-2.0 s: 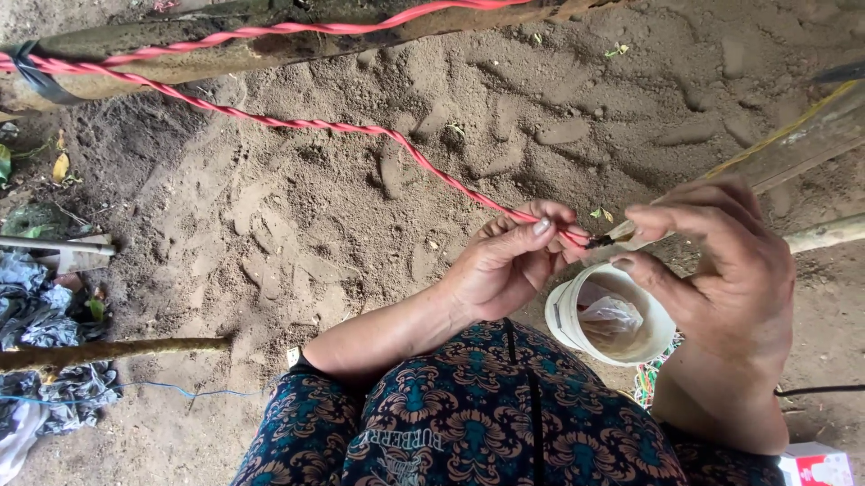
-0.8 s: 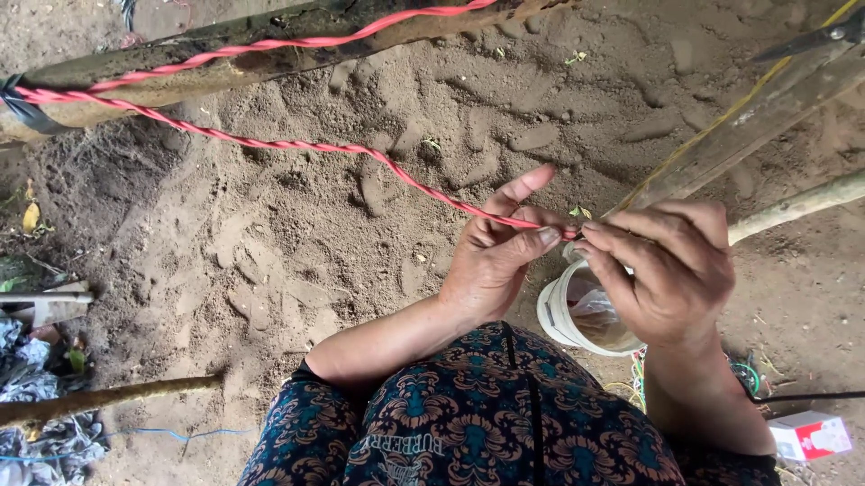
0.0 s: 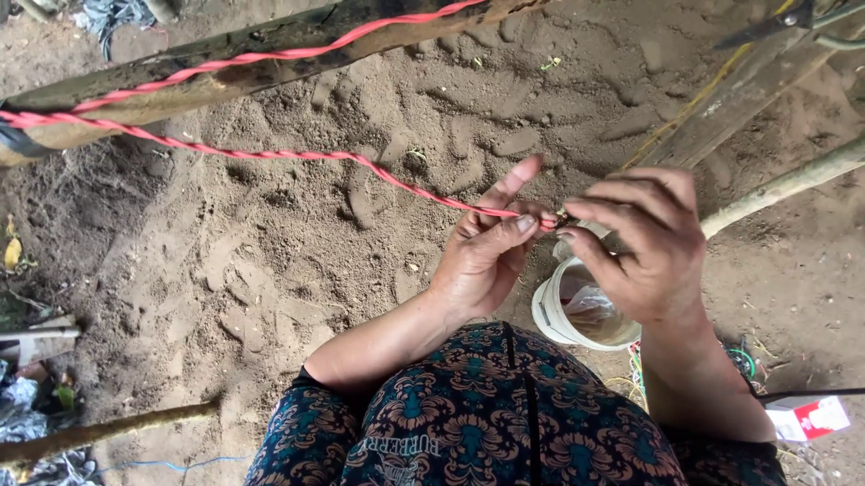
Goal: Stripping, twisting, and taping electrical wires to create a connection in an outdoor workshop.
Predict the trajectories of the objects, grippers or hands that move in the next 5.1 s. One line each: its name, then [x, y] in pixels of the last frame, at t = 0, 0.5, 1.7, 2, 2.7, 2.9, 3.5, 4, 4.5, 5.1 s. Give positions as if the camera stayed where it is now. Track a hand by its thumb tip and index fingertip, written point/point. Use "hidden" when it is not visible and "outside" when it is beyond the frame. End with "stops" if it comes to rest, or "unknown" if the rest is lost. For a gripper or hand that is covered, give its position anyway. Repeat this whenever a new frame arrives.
red twisted wire: [373, 166] [371, 155] [370, 155] [373, 153] [373, 143] [371, 148] [375, 141] [375, 149] [367, 159] [367, 147]
yellow twisted wire: [687, 111] [691, 84] [698, 73] [715, 82] [729, 85] [733, 91] [734, 97] [747, 90] [727, 92] [686, 102]
left hand: [529, 225]/[525, 203] [528, 221]/[534, 164] [531, 215]/[526, 148] [528, 192]/[533, 139] [522, 186]/[514, 127] [527, 186]/[519, 132] [551, 213]/[513, 125] [536, 220]/[508, 131] [534, 216]/[499, 136] [530, 209]/[514, 152]
right hand: [561, 234]/[574, 202] [554, 216]/[560, 209] [565, 201]/[560, 183] [565, 204]/[577, 172] [613, 168]/[601, 129] [586, 196]/[580, 167] [567, 206]/[570, 177] [554, 194]/[553, 194] [552, 203]/[551, 202] [545, 202]/[544, 166]

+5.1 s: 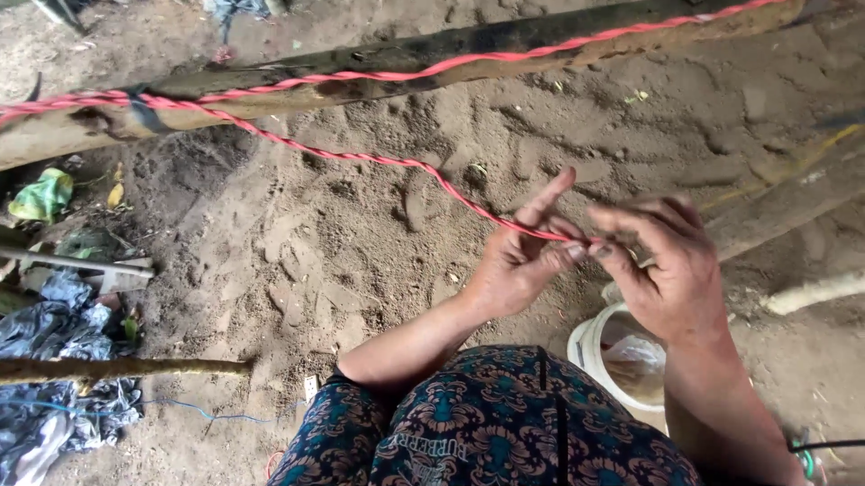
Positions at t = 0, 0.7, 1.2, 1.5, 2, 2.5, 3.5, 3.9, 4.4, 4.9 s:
red twisted wire: [430, 169] [431, 156] [437, 144] [464, 130] [479, 126] [433, 146] [431, 137] [428, 115] [435, 93] [436, 89]
yellow twisted wire: [770, 178] [772, 172] [834, 143] outside outside [792, 160] [823, 130] [768, 180] [766, 170] [775, 158]
large scissors with grey-green handles: [841, 121] [841, 121] [841, 121] outside outside outside [627, 170] [675, 275] [613, 295] [604, 304]
left hand: [579, 256]/[572, 196] [560, 222]/[573, 182] [577, 203]/[555, 154] [578, 190]/[591, 160] [592, 213]/[605, 177] [566, 217]/[569, 181] [571, 230]/[567, 176] [566, 201]/[565, 136] [583, 214]/[575, 135] [604, 225]/[583, 136]
right hand: [596, 252]/[601, 216] outside outside outside outside outside/[851, 147] [660, 201]/[656, 188] [642, 296]/[624, 279] [605, 332]/[588, 324] [602, 345]/[589, 329]

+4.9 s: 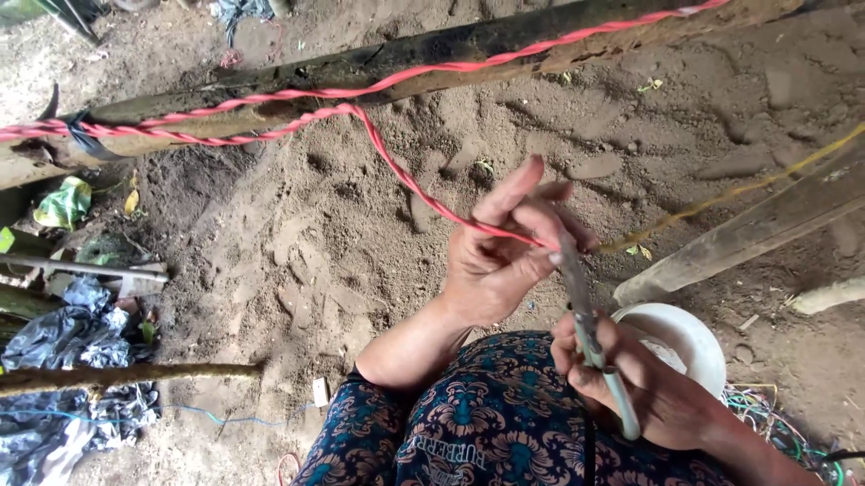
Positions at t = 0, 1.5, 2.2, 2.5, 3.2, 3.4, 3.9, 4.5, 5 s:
red twisted wire: [364, 117] [340, 148] [344, 135] [348, 128] [361, 129] [362, 128] [368, 125] [368, 139] [365, 132]
yellow twisted wire: [737, 192] outside [849, 217] [828, 210] [864, 168] [844, 175] [839, 135] [818, 117] [756, 143]
large scissors with grey-green handles: [585, 327] [768, 346] [648, 275] [645, 269] [524, 161] [511, 199] [527, 185] [586, 200] [705, 234]
left hand: [555, 260]/[529, 163] [540, 267]/[496, 152] [526, 251]/[471, 130] [531, 242]/[472, 119] [525, 221]/[487, 119] [523, 227]/[492, 121] [498, 280]/[507, 289] [536, 212]/[524, 191] [532, 204]/[501, 188]
right hand: [574, 376]/[562, 357] [736, 364]/[723, 355] [689, 334]/[694, 302] [696, 320]/[699, 291] [579, 246]/[576, 184] [565, 248]/[602, 141] [575, 221]/[641, 107] [626, 246]/[667, 163] [691, 257]/[689, 206]

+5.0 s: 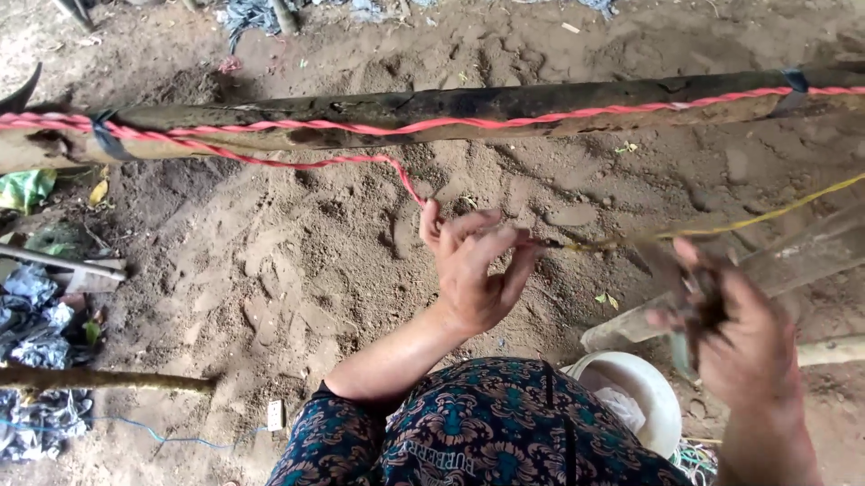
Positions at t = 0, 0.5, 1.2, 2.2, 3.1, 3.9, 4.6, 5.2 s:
red twisted wire: [396, 165] [399, 170] [405, 157] [412, 169] [412, 173] [443, 175] [426, 178] [419, 175]
yellow twisted wire: [743, 223] [757, 227] [787, 238] outside outside outside [824, 227] [820, 226]
large scissors with grey-green handles: [689, 294] [580, 246] [573, 264] [617, 259] [521, 262] outside outside outside
left hand: [541, 250]/[518, 232] [552, 268]/[506, 264] [542, 282]/[478, 201] [563, 284]/[508, 204] [564, 311]/[517, 249] [554, 272]/[551, 257] [534, 275]/[525, 261] [530, 271]/[523, 259]
right hand: [676, 314]/[676, 267] [576, 274]/[585, 241] [574, 282]/[584, 230] [631, 322]/[646, 280] [567, 293]/[589, 260] outside outside outside

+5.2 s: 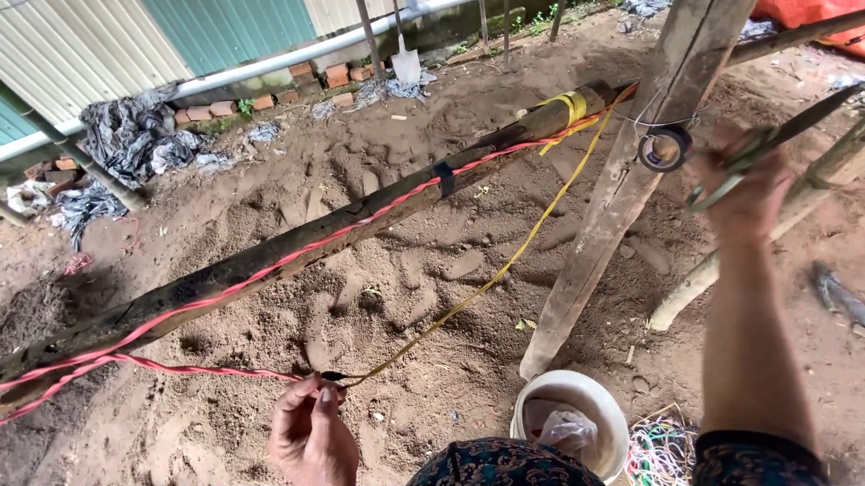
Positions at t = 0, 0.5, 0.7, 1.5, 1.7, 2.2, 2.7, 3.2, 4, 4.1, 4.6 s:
red twisted wire: [160, 367] [153, 371] [169, 368] [138, 359] [140, 350] [146, 367] [145, 367] [147, 354] [127, 356] [131, 355] [115, 367]
yellow twisted wire: [520, 251] [524, 251] [531, 247] [486, 243] [493, 238] [512, 259] [511, 256] [494, 254] [461, 294] [447, 313] [431, 330]
large scissors with grey-green handles: [760, 146] [733, 112] [751, 72] [442, 338] [415, 354] [763, 127] [645, 91] [625, 222] hidden hidden hidden
black electrical tape roll: [662, 149] [653, 109] [675, 58] [366, 402] [346, 415] [358, 430] [358, 433] [353, 391] [352, 406] [353, 412] [340, 423]
left hand: [324, 392]/[313, 385] [333, 399]/[323, 391] [349, 389]/[356, 389] [334, 408]/[306, 363] [348, 406]/[297, 358] [350, 429]/[306, 376] [352, 432]/[307, 381] [343, 393]/[303, 352] [348, 401]/[299, 354] [348, 407]/[297, 357] [331, 421]/[283, 371]
right hand: [702, 144]/[713, 132] [671, 99]/[695, 95] [688, 59]/[704, 69] [387, 406]/[402, 383] [352, 420]/[367, 389] [693, 125]/[715, 109] [624, 127]/[622, 96] [660, 199]/[621, 185] outside outside [396, 485]/[418, 428]

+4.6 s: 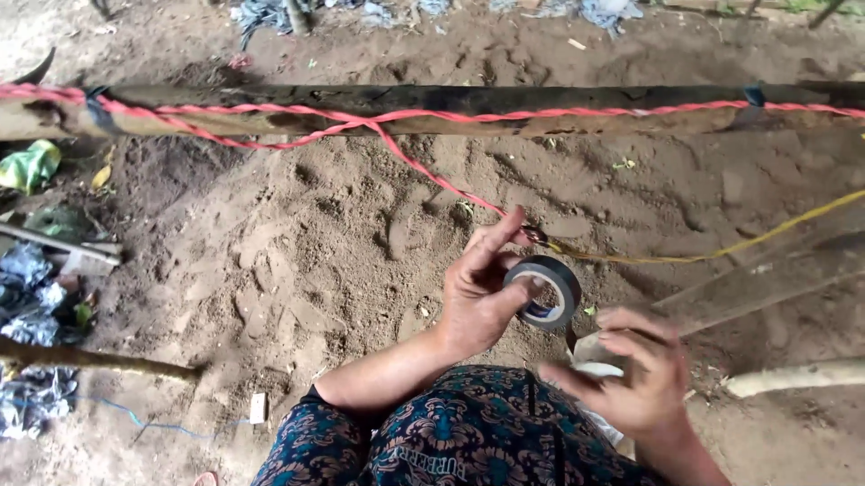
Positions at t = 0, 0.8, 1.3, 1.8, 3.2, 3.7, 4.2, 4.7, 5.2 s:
red twisted wire: [387, 138] [379, 134] [380, 132] [376, 135] [376, 149] [374, 162] [376, 159] [371, 174] [372, 184]
yellow twisted wire: [716, 254] [732, 257] [744, 243] [727, 246] [716, 253] [735, 266] [731, 267] [723, 267] [715, 258]
black electrical tape roll: [542, 292] [535, 314] [538, 311] [521, 312] [437, 286] [472, 262] [475, 323] [484, 371] [493, 402]
left hand: [534, 286]/[514, 218] [527, 303]/[511, 228] [529, 296]/[509, 218] [516, 298]/[495, 209] [444, 284]/[436, 222] [466, 251]/[480, 220] [471, 325]/[493, 282] [469, 345]/[509, 325] [485, 383]/[510, 382]
right hand: [547, 372]/[612, 337] [588, 368]/[585, 349] [591, 365]/[589, 346] [610, 377]/[597, 359] [522, 262]/[517, 241] [511, 287]/[533, 262] [538, 268]/[539, 275] [533, 296]/[535, 298] [543, 350]/[544, 311]

